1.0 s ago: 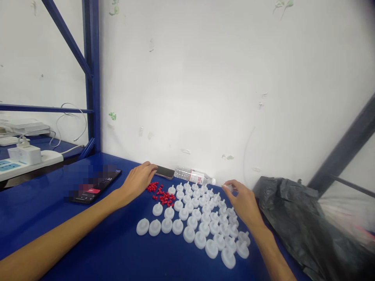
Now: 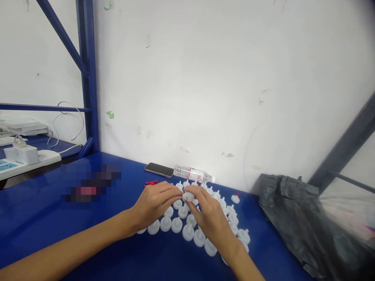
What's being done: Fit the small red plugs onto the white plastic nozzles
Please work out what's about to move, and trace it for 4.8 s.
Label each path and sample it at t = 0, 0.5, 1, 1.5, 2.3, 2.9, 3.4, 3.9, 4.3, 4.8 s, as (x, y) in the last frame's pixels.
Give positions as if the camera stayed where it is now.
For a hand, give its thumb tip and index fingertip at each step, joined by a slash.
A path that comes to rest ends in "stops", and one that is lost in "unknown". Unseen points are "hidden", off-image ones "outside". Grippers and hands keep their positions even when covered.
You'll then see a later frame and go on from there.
white plastic nozzle: (188, 197) (187, 198) (187, 197) (230, 183) (228, 200) stops
white plastic nozzle: hidden hidden hidden hidden hidden (221, 189) (223, 189) (196, 194) (187, 200) (188, 199)
small red plug: hidden (178, 195) (202, 187) (223, 180) hidden hidden hidden (231, 196) stops
small red plug: hidden hidden hidden hidden hidden hidden hidden (176, 188) (183, 194) hidden
left hand: (178, 197)/(184, 197) (176, 194)/(179, 196) (177, 197)/(177, 204) (157, 169)/(159, 171) (149, 180)/(149, 183) (146, 179)/(146, 183) (146, 180)/(146, 183) (173, 188)/(176, 189) (178, 198)/(183, 197) (178, 197)/(183, 196)
right hand: (188, 200)/(183, 191) (184, 206)/(183, 193) (187, 205)/(180, 196) (225, 181)/(226, 180) (229, 190)/(227, 192) (223, 188)/(219, 187) (219, 188)/(217, 187) (195, 200)/(193, 188) (186, 208)/(183, 193) (188, 206)/(184, 189)

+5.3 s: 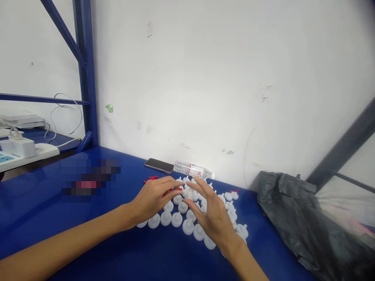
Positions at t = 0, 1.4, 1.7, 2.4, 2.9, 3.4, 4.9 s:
white plastic nozzle: (192, 194) (244, 194) (240, 204) hidden hidden hidden (238, 204)
white plastic nozzle: hidden hidden hidden (210, 187) (210, 185) (210, 185) (187, 193)
small red plug: hidden (240, 188) hidden hidden hidden hidden (241, 199)
left hand: (179, 191)/(183, 188) (151, 171)/(152, 174) (150, 173)/(151, 177) stops
right hand: (188, 202)/(194, 178) (242, 186)/(245, 190) (239, 193)/(245, 201) (211, 188)/(206, 187) (213, 183)/(208, 185) (211, 185)/(206, 187) (188, 200)/(185, 187)

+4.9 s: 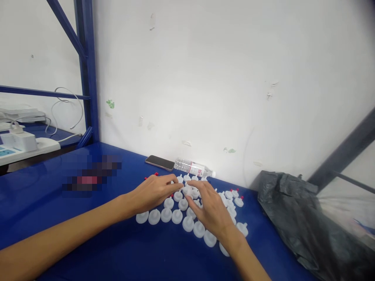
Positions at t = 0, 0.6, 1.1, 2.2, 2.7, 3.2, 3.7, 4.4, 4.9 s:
white plastic nozzle: (187, 190) (189, 194) (198, 183) hidden hidden hidden hidden hidden hidden
white plastic nozzle: hidden hidden hidden hidden (202, 181) (212, 177) (202, 179) (199, 181) (198, 182)
right hand: (189, 197)/(186, 185) (185, 200)/(183, 188) (199, 188)/(195, 176) (226, 183)/(227, 188) (203, 177)/(202, 182) (215, 173)/(211, 176) (200, 180)/(198, 176) (198, 182)/(195, 179) (198, 182)/(194, 179)

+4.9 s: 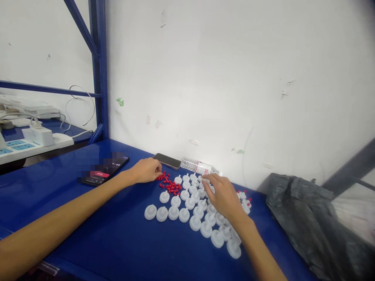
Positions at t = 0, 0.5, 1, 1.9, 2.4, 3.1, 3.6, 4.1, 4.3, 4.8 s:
white plastic nozzle: (206, 182) (202, 182) (194, 186) (193, 187) (192, 190) (229, 173) (227, 186) hidden hidden hidden
small red plug: hidden hidden (186, 186) (185, 184) (201, 177) (222, 170) hidden hidden hidden hidden
left hand: (160, 173)/(158, 176) (172, 167)/(172, 170) (185, 182)/(187, 185) (184, 182)/(185, 184) (182, 182)/(183, 189) (174, 170)/(178, 171) (161, 167)/(163, 171) (166, 170)/(165, 175) stops
right hand: (205, 182)/(202, 178) (203, 184)/(197, 178) (194, 192)/(190, 179) (191, 191)/(188, 180) (190, 193)/(186, 185) (224, 173)/(222, 168) (230, 183)/(231, 184) (226, 180)/(225, 181) (218, 182)/(217, 184) (215, 184)/(212, 185)

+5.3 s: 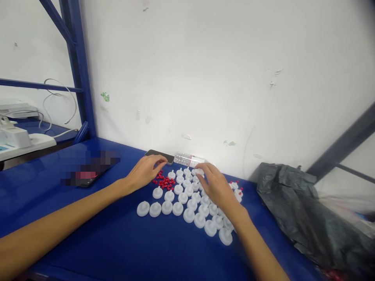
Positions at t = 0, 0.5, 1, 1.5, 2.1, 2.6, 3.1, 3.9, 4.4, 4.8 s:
white plastic nozzle: (199, 173) (187, 183) (186, 184) (185, 181) (214, 171) (232, 164) (250, 179) hidden hidden hidden
small red plug: hidden hidden hidden (177, 177) (205, 167) (226, 159) hidden hidden hidden hidden
left hand: (166, 163)/(167, 163) (180, 180)/(183, 183) (179, 180)/(183, 182) (175, 175)/(178, 177) (174, 175)/(177, 179) (162, 160)/(163, 162) (162, 168)/(163, 170) (162, 171)/(162, 175) stops
right hand: (200, 175)/(194, 169) (186, 187)/(179, 175) (184, 187)/(177, 174) (181, 186)/(179, 173) (183, 186)/(175, 178) (228, 163)/(226, 158) (249, 175)/(249, 176) (232, 169)/(231, 173) unknown

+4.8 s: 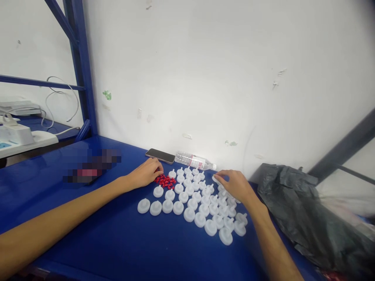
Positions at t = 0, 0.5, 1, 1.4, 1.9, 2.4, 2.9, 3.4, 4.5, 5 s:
white plastic nozzle: (216, 179) (215, 179) (214, 179) (212, 173) (199, 172) (186, 179) (183, 180) (183, 181) (213, 179) hidden
left hand: (165, 171)/(162, 175) (163, 172)/(161, 177) (167, 175)/(165, 176) (166, 175)/(165, 177) (173, 170)/(176, 168) (177, 178)/(182, 178) (172, 175)/(177, 175) (164, 175)/(176, 178) (167, 176)/(168, 179) (166, 176)/(165, 179)
right hand: (216, 175)/(214, 178) (215, 174)/(213, 178) (215, 174)/(213, 178) (210, 175)/(211, 170) (200, 178)/(196, 165) (188, 184)/(180, 170) (184, 185)/(181, 175) (186, 186)/(178, 182) (214, 176)/(211, 181) (209, 186)/(209, 187)

